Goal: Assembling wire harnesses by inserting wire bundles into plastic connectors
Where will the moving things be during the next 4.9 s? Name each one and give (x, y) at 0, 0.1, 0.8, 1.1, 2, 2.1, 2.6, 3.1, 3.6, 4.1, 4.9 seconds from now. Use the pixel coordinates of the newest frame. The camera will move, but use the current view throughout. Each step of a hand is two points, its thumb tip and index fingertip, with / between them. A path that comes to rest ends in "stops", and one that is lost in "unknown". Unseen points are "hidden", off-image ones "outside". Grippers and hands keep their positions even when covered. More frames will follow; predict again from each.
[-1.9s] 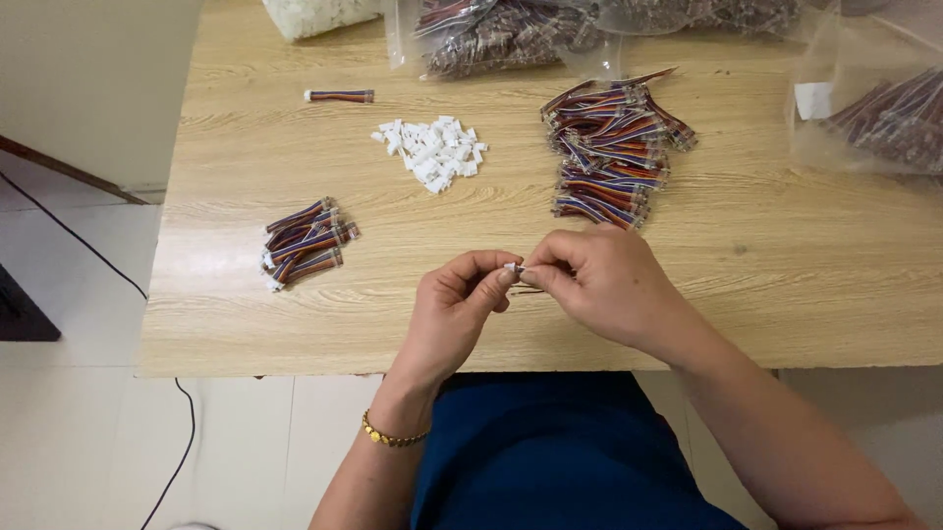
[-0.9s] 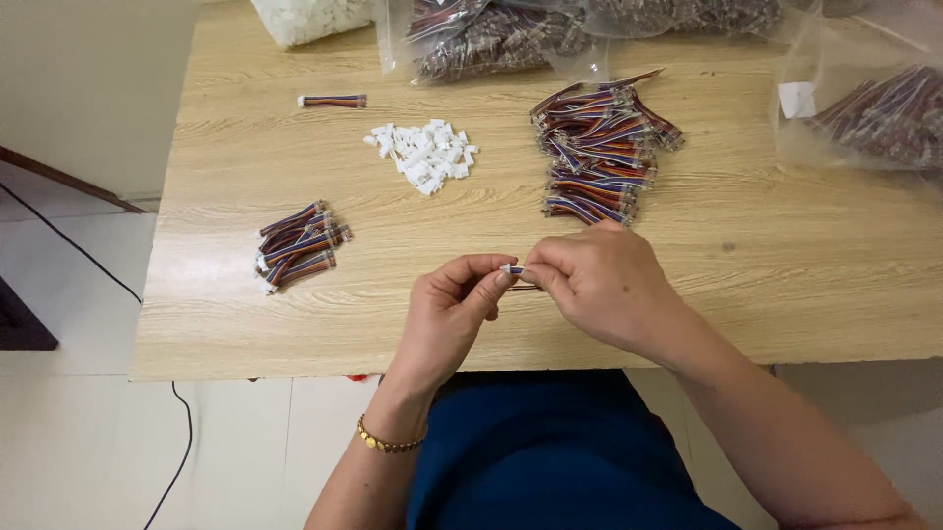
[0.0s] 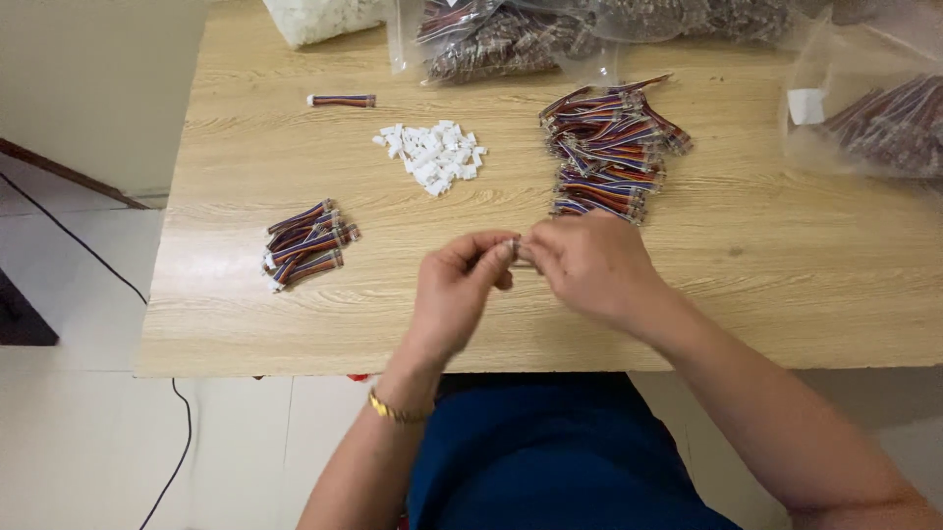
left hand: (507, 250)/(512, 239) (502, 239)/(509, 229) (515, 249)/(520, 254) (503, 245)/(507, 252) (521, 260)/(521, 248) (518, 261)/(520, 253) (517, 256)/(521, 252) (489, 231)/(499, 228) (491, 240)/(502, 237) (493, 251)/(507, 245) (496, 255)/(507, 247)
right hand: (530, 247)/(531, 260) (522, 238)/(528, 241) (545, 243)/(541, 215) (546, 248)/(541, 221) (534, 258)/(531, 260) (534, 257)/(534, 260) (528, 260)/(527, 267) (527, 267)/(529, 270) (526, 293)/(523, 297) (527, 275)/(539, 289) (531, 274)/(538, 283)

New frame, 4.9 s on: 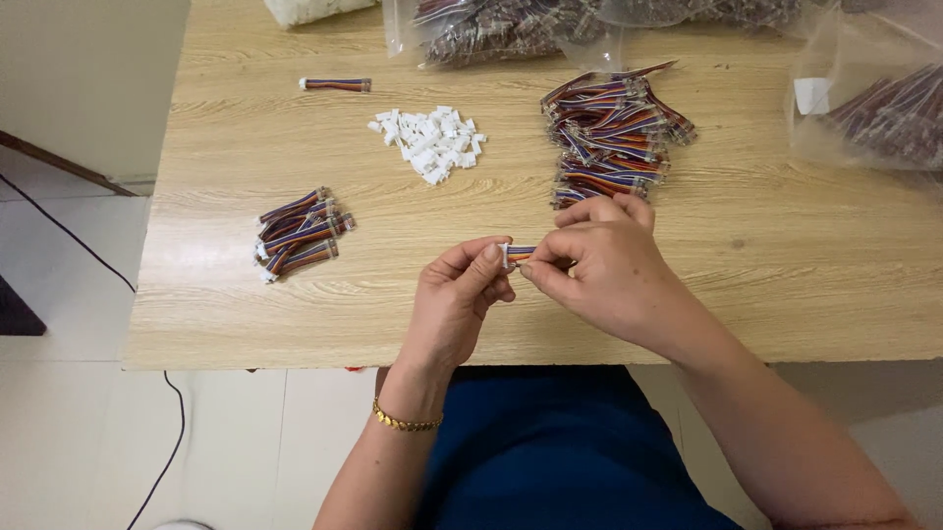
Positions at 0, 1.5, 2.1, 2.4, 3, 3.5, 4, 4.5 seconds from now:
multicolored wire harness with white connector: (533, 256) (534, 248) (532, 248) (531, 249) (503, 254) (510, 252) stops
multicolored wire bundle: hidden hidden hidden hidden hidden (617, 152) (630, 129) (557, 209)
left hand: (495, 247)/(506, 239) (501, 244)/(508, 235) (500, 245)/(505, 237) (504, 248)/(510, 238) (464, 252)/(463, 244) (465, 259)/(461, 244) (476, 255)/(475, 238) (542, 225)/(546, 206)
right hand: (532, 267)/(539, 276) (533, 257)/(541, 268) (529, 254)/(538, 268) (529, 257)/(537, 272) (640, 182)/(643, 162) (626, 173)/(639, 143) (657, 134)/(660, 113) (567, 212)/(581, 158)

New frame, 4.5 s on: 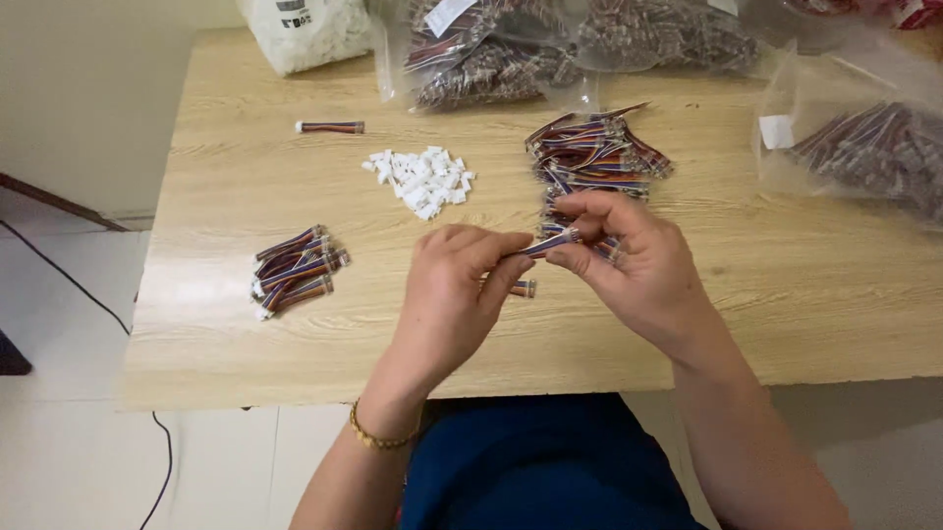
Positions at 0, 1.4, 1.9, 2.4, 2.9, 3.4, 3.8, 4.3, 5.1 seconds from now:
multicolored wire bundle: (542, 246) (527, 287) (522, 287) (518, 292) (511, 254) (526, 246) (531, 234) (525, 270) (530, 291)
white plastic connector: hidden hidden hidden hidden hidden hidden hidden (463, 261) (497, 286)
left hand: (528, 261)/(531, 243) (520, 291)/(524, 292) (512, 291)/(518, 295) (512, 295)/(516, 297) (431, 214)/(428, 203) (474, 184)/(468, 175) (462, 175)/(458, 166) (465, 266)/(460, 242) (489, 292)/(498, 265)
right hand: (551, 249)/(562, 198) (529, 288)/(532, 283) (527, 285)/(538, 293) (519, 294)/(527, 306) (501, 250)/(504, 260) (514, 246)/(518, 256) (522, 233)/(524, 243) (509, 270)/(518, 284) (527, 302)/(534, 314)

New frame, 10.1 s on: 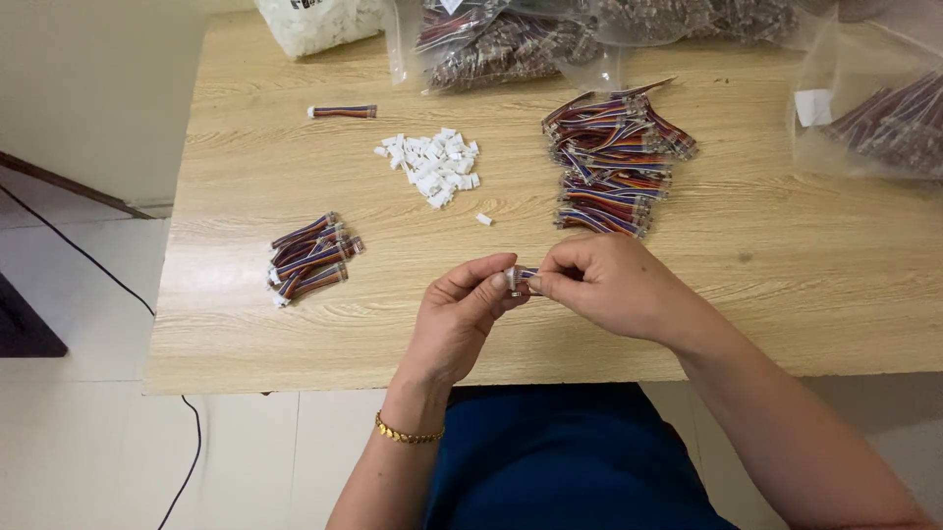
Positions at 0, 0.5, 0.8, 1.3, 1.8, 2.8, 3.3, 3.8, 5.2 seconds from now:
multicolored wire bundle: (542, 275) (542, 277) (541, 277) (543, 278) (555, 291) (541, 297) (528, 293) (526, 271) (540, 275)
white plastic connector: (511, 275) (512, 277) (512, 277) (514, 280) (526, 291) (512, 294) (505, 290) (507, 266) (522, 273)
left hand: (503, 279)/(510, 259) (502, 276)/(512, 256) (502, 277)/(512, 256) (505, 280)/(517, 260) (519, 292)/(527, 271) (508, 297)/(514, 280) (504, 294)/(508, 277) (505, 272)/(509, 258) (521, 277)/(525, 262)
right hand: (541, 284)/(551, 297) (541, 283)/(553, 295) (538, 283)/(555, 297) (545, 285)/(556, 295) (555, 302)/(565, 314) (540, 302)/(545, 309) (529, 291)/(531, 296) (524, 268)/(536, 275) (536, 273)/(552, 284)

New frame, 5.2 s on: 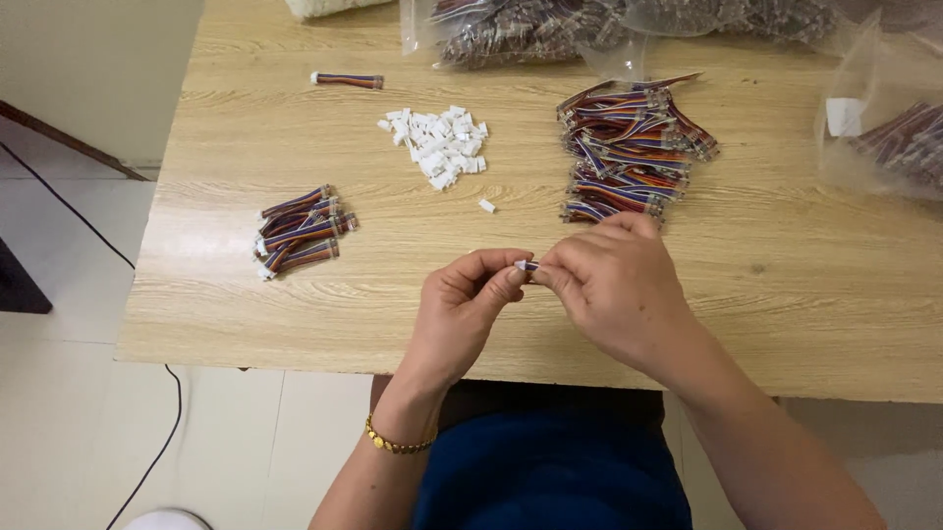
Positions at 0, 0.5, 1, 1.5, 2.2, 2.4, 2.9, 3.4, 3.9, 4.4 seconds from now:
multicolored wire bundle: (541, 269) (538, 270) (550, 241) (542, 250) (535, 243) (534, 249) (536, 250) (542, 251) (543, 262) (543, 263)
white plastic connector: (522, 265) (519, 267) (522, 227) (514, 238) (501, 224) (499, 236) (504, 234) (510, 239) (511, 252) (512, 256)
left hand: (520, 269)/(526, 255) (518, 271)/(523, 258) (478, 233)/(494, 231) (528, 257)/(525, 261) (517, 249)/(520, 251) (520, 254)/(521, 250) (503, 249)/(512, 251) (483, 240)/(492, 236) (507, 251)/(516, 234) (502, 253)/(514, 237)
right hand: (537, 266)/(553, 280) (529, 268)/(549, 281) (544, 233)/(538, 239) (533, 243)/(526, 249) (527, 258)/(521, 250) (527, 260)/(526, 264) (527, 259)/(527, 267) (532, 260)/(534, 268) (528, 271)/(537, 280) (534, 270)/(547, 285)

